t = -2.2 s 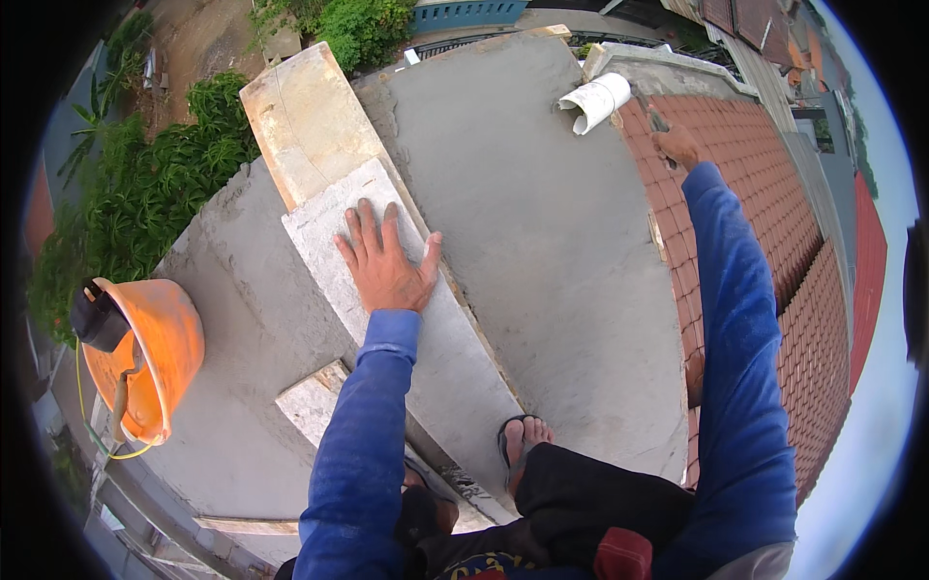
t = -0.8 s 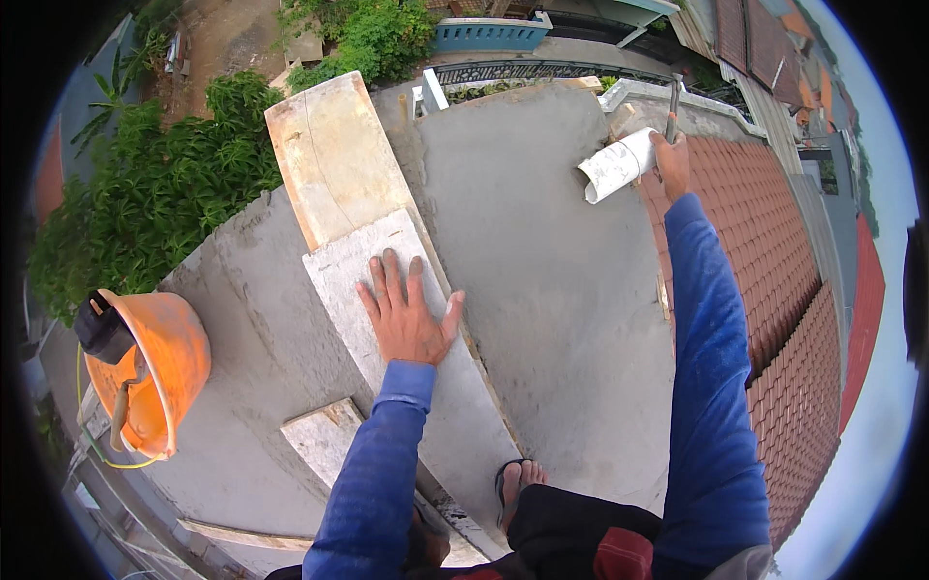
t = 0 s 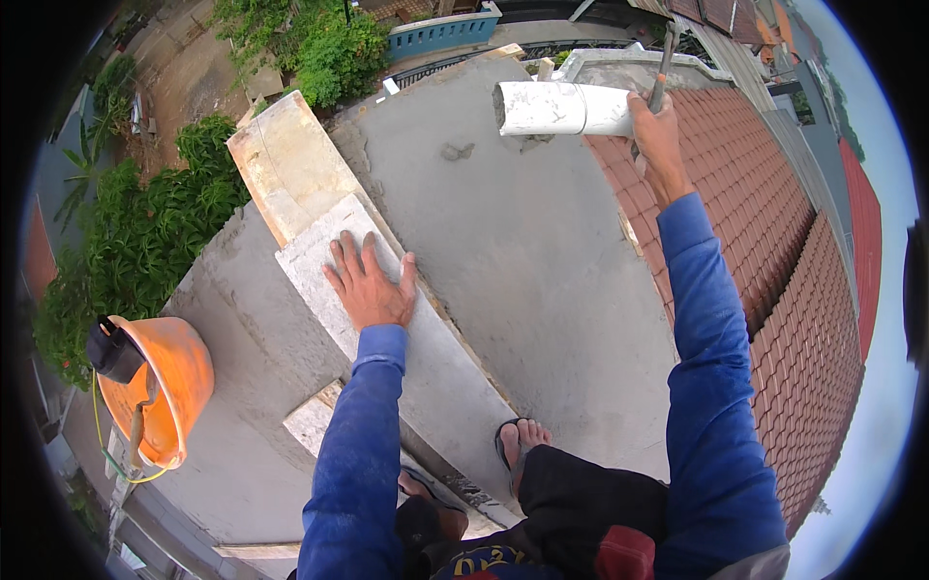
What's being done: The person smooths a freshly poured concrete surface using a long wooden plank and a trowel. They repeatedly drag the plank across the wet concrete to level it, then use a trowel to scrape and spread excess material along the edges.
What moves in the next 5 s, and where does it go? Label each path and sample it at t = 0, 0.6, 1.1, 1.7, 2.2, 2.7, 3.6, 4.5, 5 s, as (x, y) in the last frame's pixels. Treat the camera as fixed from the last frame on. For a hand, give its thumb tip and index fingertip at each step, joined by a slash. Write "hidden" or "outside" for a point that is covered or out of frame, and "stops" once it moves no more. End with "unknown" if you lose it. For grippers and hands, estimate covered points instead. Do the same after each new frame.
white PVC pipe piece: (566, 110) (531, 327) (388, 381) (302, 431) (319, 417) (311, 413) (311, 419) (316, 422) (319, 409)
metal pincer pliers: (658, 90) (598, 332) (475, 374) (439, 359) (378, 301) (376, 310) (368, 299) stops
right hand: (634, 95)/(641, 98) (581, 330)/(565, 331) (448, 385)/(444, 381) (449, 389)/(459, 361) (407, 328)/(402, 286) (397, 334)/(392, 295) (378, 320)/(365, 261) (371, 329)/(367, 263) (386, 317)/(358, 253)

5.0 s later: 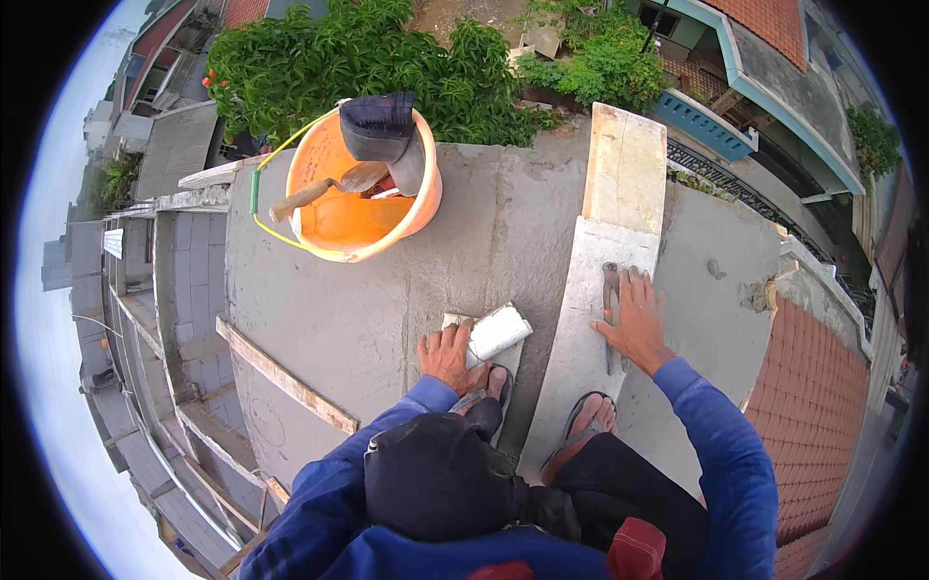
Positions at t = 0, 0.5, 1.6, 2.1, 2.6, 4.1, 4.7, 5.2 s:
trowel with wooden handle: (331, 184) (331, 184) (327, 186) (286, 180) hidden (776, 271) (793, 304) (773, 291)
left hand: (485, 370)/(468, 321) (477, 360)/(449, 318) (273, 206)/(276, 209) (240, 187)/(214, 202) (184, 184)/(103, 196) (578, 474)/(624, 382) (583, 480)/(638, 388) (591, 484)/(634, 386)
right hand: (597, 324)/(624, 271) (598, 327)/(627, 273) (602, 319)/(626, 271) (598, 314)/(626, 265) (530, 303)/(518, 265) (799, 296)/(800, 295) (809, 336)/(811, 328) (786, 322)/(785, 319)

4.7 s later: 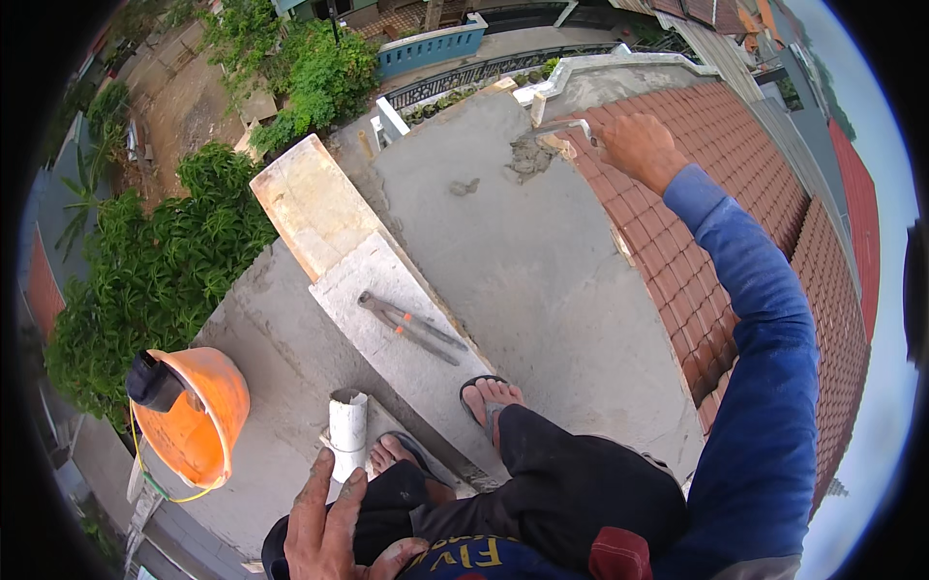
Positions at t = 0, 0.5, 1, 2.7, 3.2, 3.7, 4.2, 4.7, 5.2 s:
trowel with wooden handle: (573, 128) (544, 136) (551, 91) (566, 190) (559, 191) (540, 171) (566, 178) (547, 180) (559, 173)
right hand: (607, 142)/(604, 133) (575, 153)/(572, 150) (584, 107)/(581, 105) (593, 212)/(591, 212) (582, 218)/(581, 215) (577, 207)/(574, 198) (577, 207)/(583, 195) (555, 214)/(562, 206) (567, 201)/(575, 193)

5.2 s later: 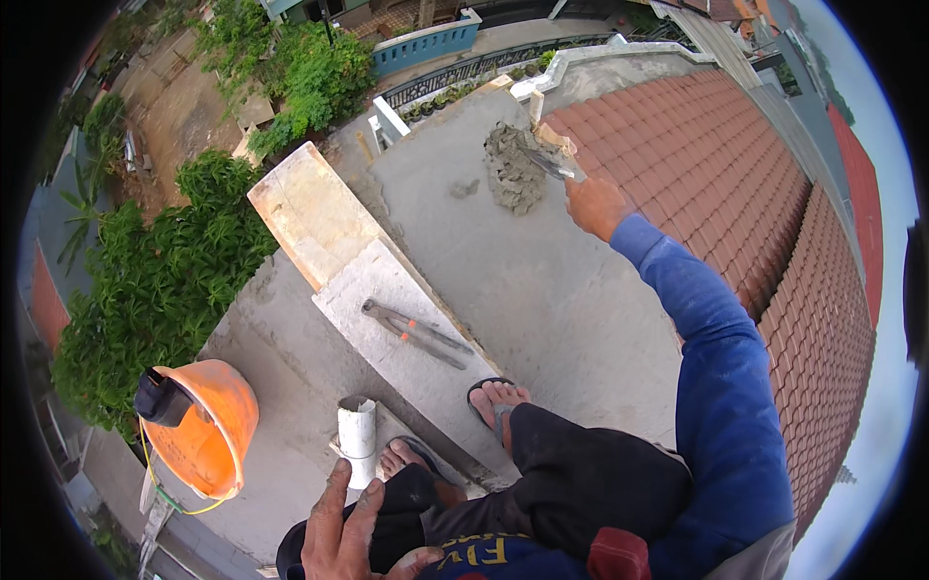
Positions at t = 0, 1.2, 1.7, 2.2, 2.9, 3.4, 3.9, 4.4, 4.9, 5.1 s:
trowel with wooden handle: (560, 171) (546, 172) (545, 166) (560, 173) (555, 167) (541, 171) (546, 163) (555, 150) (570, 145) (563, 175)
right hand: (569, 200)/(577, 190) (571, 205)/(571, 205) (579, 201)/(576, 195) (589, 196)/(588, 195) (577, 190)/(577, 187) (560, 198)/(562, 197) (567, 181)/(568, 181) (571, 178)/(575, 177) (592, 171)/(596, 173) (580, 199)/(583, 200)

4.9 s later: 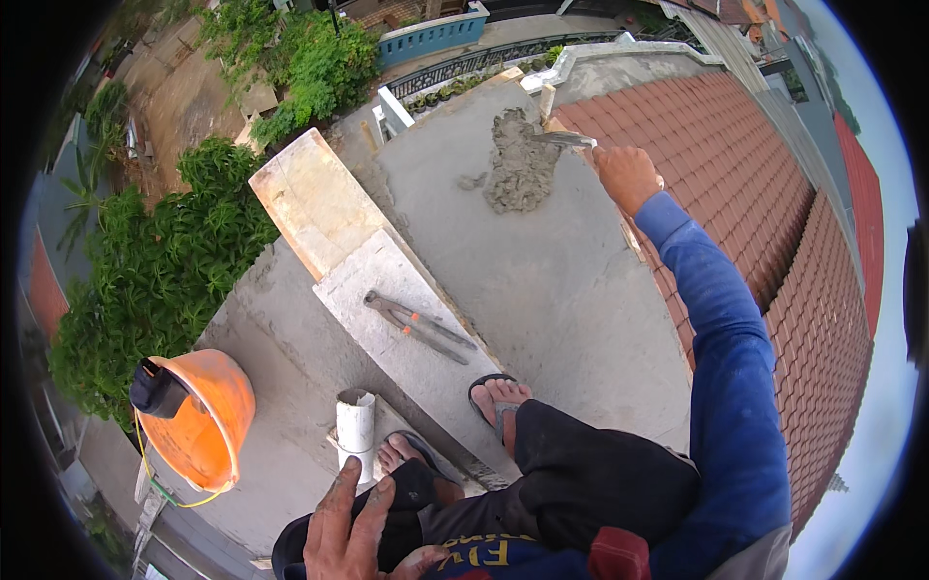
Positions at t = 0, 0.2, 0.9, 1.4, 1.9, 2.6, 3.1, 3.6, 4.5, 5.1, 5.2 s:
trowel with wooden handle: (581, 141) (573, 171) (531, 146) (544, 134) (541, 152) (442, 211) (480, 206) (561, 289) (592, 214) (576, 201) (557, 200)
left hand: (439, 550)/(387, 480) (443, 550)/(390, 481) (439, 553)/(387, 484) (444, 554)/(393, 487) (437, 554)/(394, 486) (428, 545)/(382, 476) (430, 552)/(375, 487) (422, 553)/(376, 491) (384, 245)/(325, 221) (382, 280)/(326, 221) (381, 280)/(326, 221)
right hand: (602, 167)/(606, 169) (588, 196)/(591, 196) (577, 189)/(576, 183) (569, 145)/(572, 143) (572, 174)/(572, 170) (445, 204)/(434, 222) (479, 204)/(463, 217) (568, 288)/(553, 297) (608, 258)/(617, 242) (594, 241)/(595, 223) (583, 245)/(583, 226)

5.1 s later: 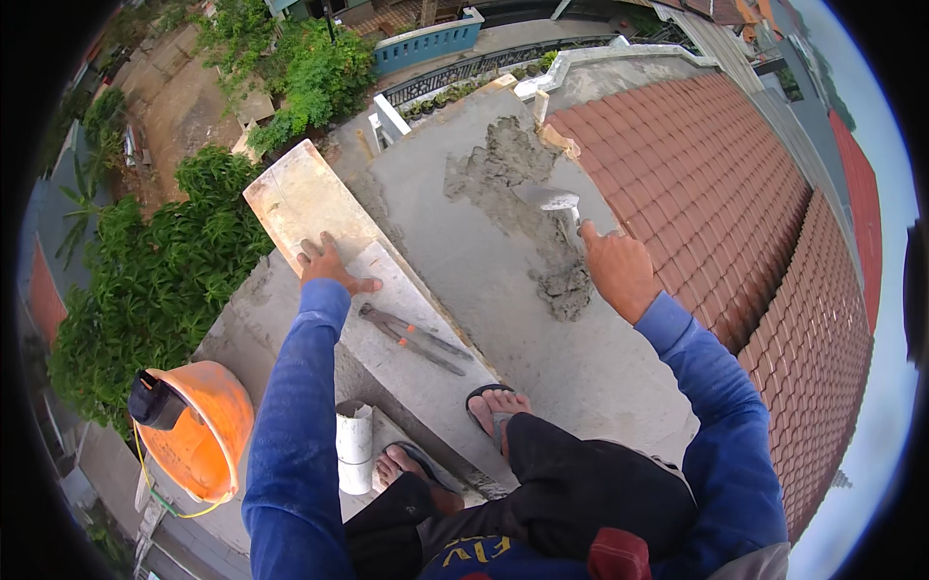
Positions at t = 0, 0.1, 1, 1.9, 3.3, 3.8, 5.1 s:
trowel with wooden handle: (570, 210) (551, 210) (565, 250) (562, 274) (562, 274) (562, 274) hidden
crumpled brown paper wad: (559, 141) (559, 141) (559, 141) (554, 141) (473, 226) (409, 322) (336, 564)
right hand: (590, 250)/(590, 231) (579, 253)/(579, 234) (565, 292)/(579, 275) (555, 151)/(560, 148) (534, 216)/(525, 210) (463, 302)/(445, 291) (481, 262)/(460, 256)

